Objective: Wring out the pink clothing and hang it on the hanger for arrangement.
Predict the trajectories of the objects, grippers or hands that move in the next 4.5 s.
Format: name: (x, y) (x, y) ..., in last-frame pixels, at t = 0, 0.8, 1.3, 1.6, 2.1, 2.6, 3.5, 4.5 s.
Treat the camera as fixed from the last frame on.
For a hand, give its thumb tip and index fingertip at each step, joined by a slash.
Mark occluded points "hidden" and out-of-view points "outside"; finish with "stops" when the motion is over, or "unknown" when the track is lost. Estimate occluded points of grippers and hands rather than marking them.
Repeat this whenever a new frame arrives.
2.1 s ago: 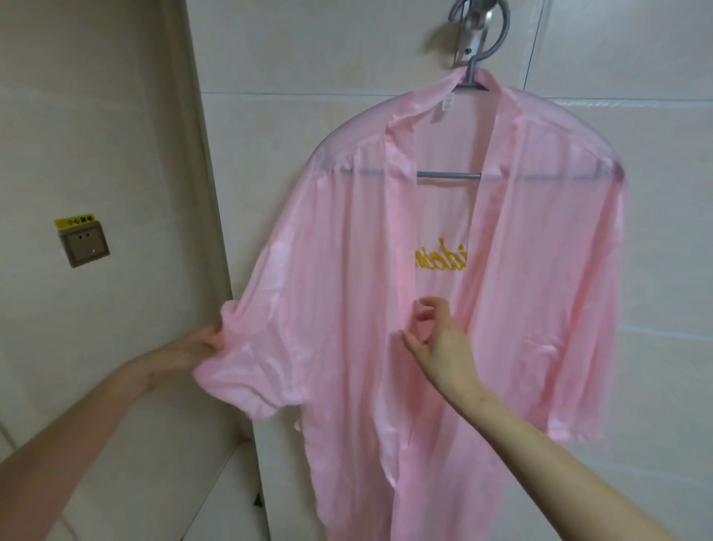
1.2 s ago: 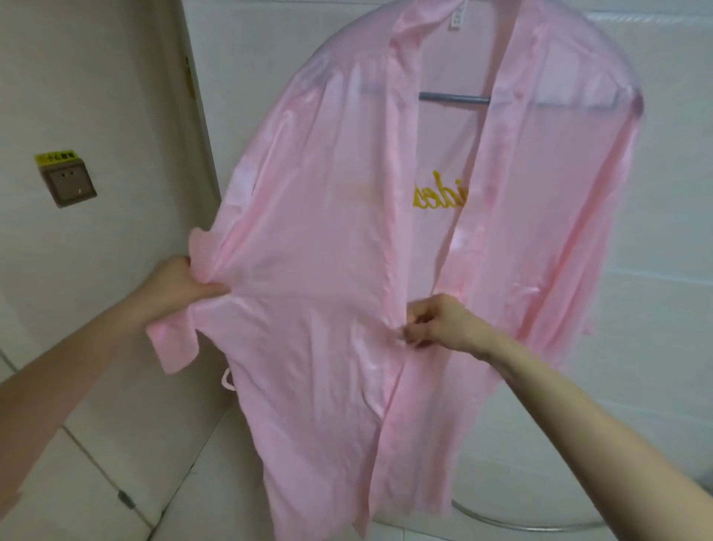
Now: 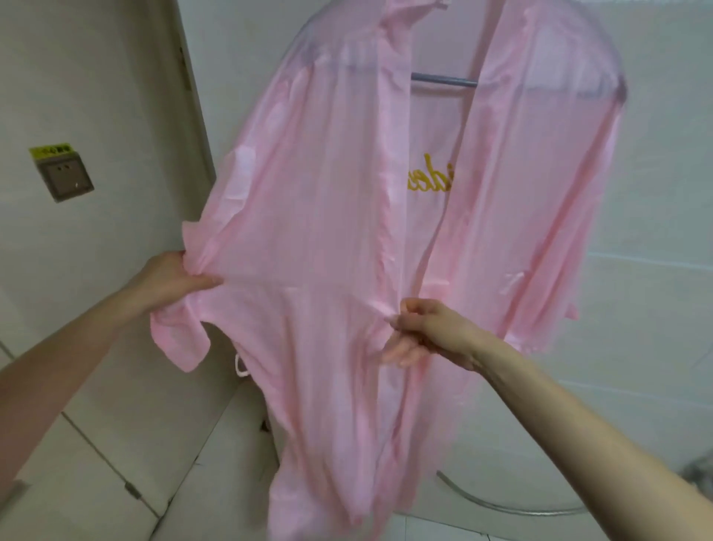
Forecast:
pink satin robe: (390, 240) (396, 247) (398, 246) (397, 239) (392, 246) (398, 244) (429, 238) (434, 249)
left hand: (224, 282)/(204, 269) (225, 301)/(202, 264) (219, 302)/(200, 276) (209, 288)/(188, 260) (206, 294)/(192, 269) (217, 285)/(191, 266) (457, 303)/(445, 293) (424, 328)/(425, 342)
right hand: (390, 324)/(407, 325) (378, 354)/(394, 359) (395, 337)/(403, 346) (385, 343)/(391, 347) (363, 367)/(365, 374) (400, 328)/(404, 336) (510, 360)/(535, 364) (556, 360)/(569, 359)

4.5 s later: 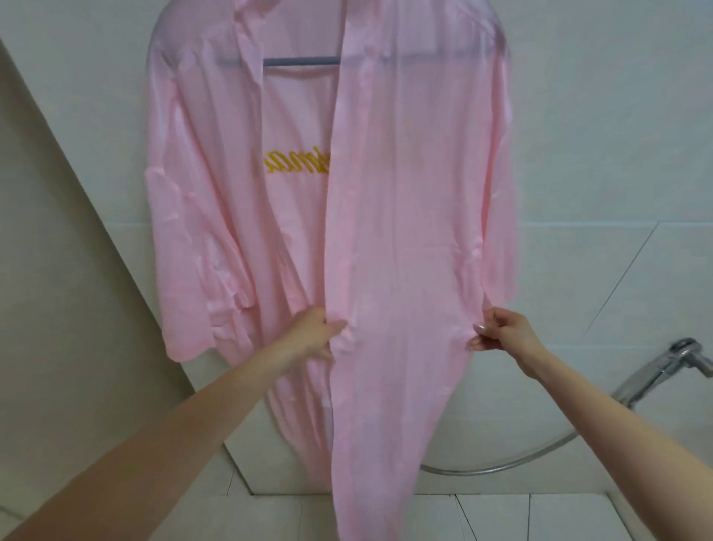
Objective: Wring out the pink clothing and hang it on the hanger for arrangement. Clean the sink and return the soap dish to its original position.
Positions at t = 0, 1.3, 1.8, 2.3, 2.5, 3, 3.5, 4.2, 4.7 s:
pink satin robe: (340, 240) (334, 225) hidden hidden hidden hidden hidden hidden hidden
left hand: (343, 323)/(346, 336) (226, 315)/(240, 301) unknown
right hand: (477, 331)/(487, 329) (442, 375)/(434, 370) unknown

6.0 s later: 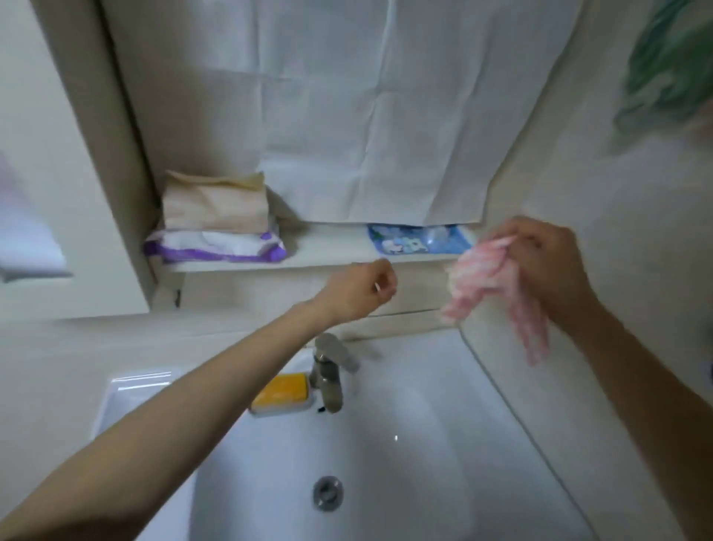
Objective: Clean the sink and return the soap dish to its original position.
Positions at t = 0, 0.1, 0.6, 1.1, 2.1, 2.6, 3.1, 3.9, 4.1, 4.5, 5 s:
pink striped cloth: (498, 284) (410, 360) (321, 435) (319, 454) (317, 447) (319, 442) (323, 441) outside (191, 530) (320, 449) (321, 436)
left hand: (390, 290)/(389, 288) (338, 325)/(331, 330) (344, 365)/(351, 366) (332, 350)/(347, 359) (333, 353)/(317, 354) (322, 370)/(344, 347) (313, 383)/(339, 366) (163, 466)/(191, 459) (135, 488)/(161, 478) (337, 376)/(336, 377) (325, 353)/(336, 362)
right hand: (499, 249)/(482, 244) (405, 333)/(404, 325) (331, 441)/(328, 435) (317, 422)/(315, 456) (320, 444)/(312, 439) (314, 426)/(309, 432) (318, 430)/(319, 428) outside (193, 533)/(184, 514) (318, 424)/(313, 430) (316, 420)/(313, 425)

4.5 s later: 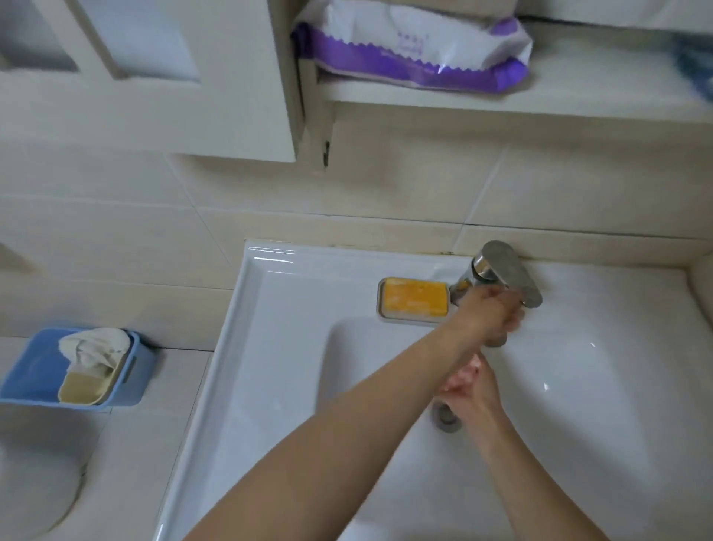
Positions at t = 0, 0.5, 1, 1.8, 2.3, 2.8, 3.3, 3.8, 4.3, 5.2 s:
pink striped cloth: (462, 375) (466, 362) (466, 363) (467, 352) (336, 294) (306, 317) (253, 357) (271, 441) (269, 509) (462, 346)
left hand: (519, 302)/(522, 303) (498, 266)/(505, 280) (500, 267)/(514, 279) (496, 256)/(511, 282) (233, 302)/(250, 300) (182, 355)/(199, 354) (176, 368)/(193, 365) (205, 382)/(206, 367) (208, 395)/(201, 390) (212, 398)/(198, 392)
right hand: (462, 346)/(459, 353) (465, 344)/(457, 345) (459, 345)/(456, 352) (461, 342)/(459, 335) (336, 307)/(325, 284) (320, 319)/(291, 313) (263, 360)/(240, 364) (288, 432)/(260, 433) (259, 536)/outside (463, 348)/(458, 342)

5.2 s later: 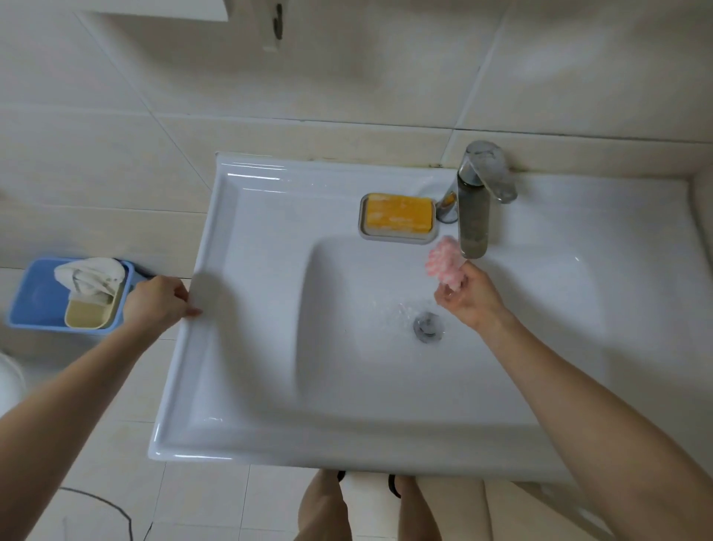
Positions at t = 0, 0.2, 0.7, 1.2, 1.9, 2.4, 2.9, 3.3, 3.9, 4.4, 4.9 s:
pink striped cloth: (446, 263) (448, 280) (332, 272) (335, 365) (399, 316) (441, 303) (418, 273) (408, 220) (379, 207) (345, 300) (303, 417)
soap dish with yellow soap: (398, 218) (398, 218) (398, 218) (398, 218) (398, 218) (398, 218) (407, 216) (306, 226) (268, 254) (254, 273) (319, 285)
left hand: (199, 315)/(183, 309) (202, 314)/(184, 310) (200, 312)/(184, 306) (215, 307)/(180, 298) (303, 345)/(286, 271) (347, 275)/(323, 211) (392, 250)/(395, 192) (300, 268)/(291, 202) (270, 301)/(247, 233) (259, 320)/(233, 249) (317, 336)/(300, 256)
right hand: (446, 265)/(442, 260) (437, 265)/(437, 263) (333, 262)/(326, 262) (332, 375)/(319, 359) (416, 350)/(395, 334) (441, 300)/(437, 291) (414, 269)/(412, 263) (401, 233)/(404, 215) (376, 231)/(378, 200) (281, 289)/(272, 266) (313, 438)/(292, 423)

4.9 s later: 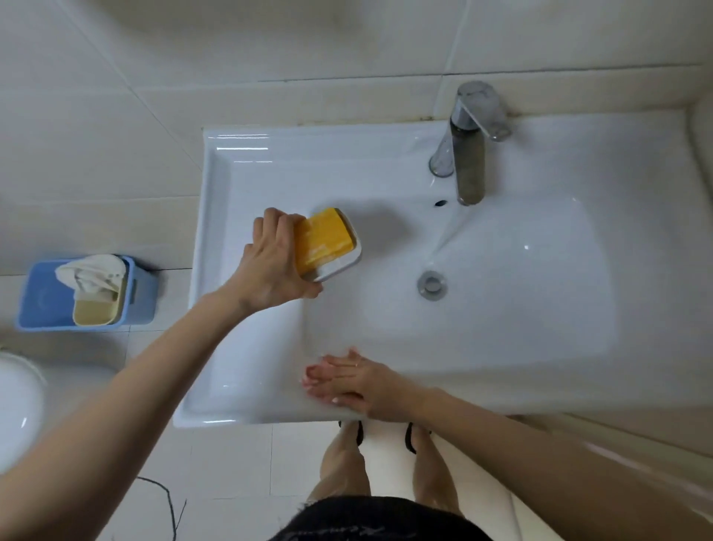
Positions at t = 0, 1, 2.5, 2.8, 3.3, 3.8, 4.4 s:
pink striped cloth: (320, 377) (549, 307) (534, 158) (660, 166) hidden hidden (636, 246)
soap dish with yellow soap: (322, 244) (414, 253) (412, 240) (405, 244) (400, 242) (399, 249) (407, 243)
left hand: (325, 295)/(300, 220) (409, 300)/(397, 222) (416, 284)/(393, 220) (408, 289)/(386, 224) (406, 282)/(380, 215) (404, 289)/(378, 224) (411, 284)/(382, 224)
right hand: (331, 395)/(309, 384) (546, 312)/(539, 301) (540, 183)/(530, 157) (662, 187)/(653, 169) (444, 300)/(434, 281) (449, 285)/(445, 272) (647, 257)/(639, 246)

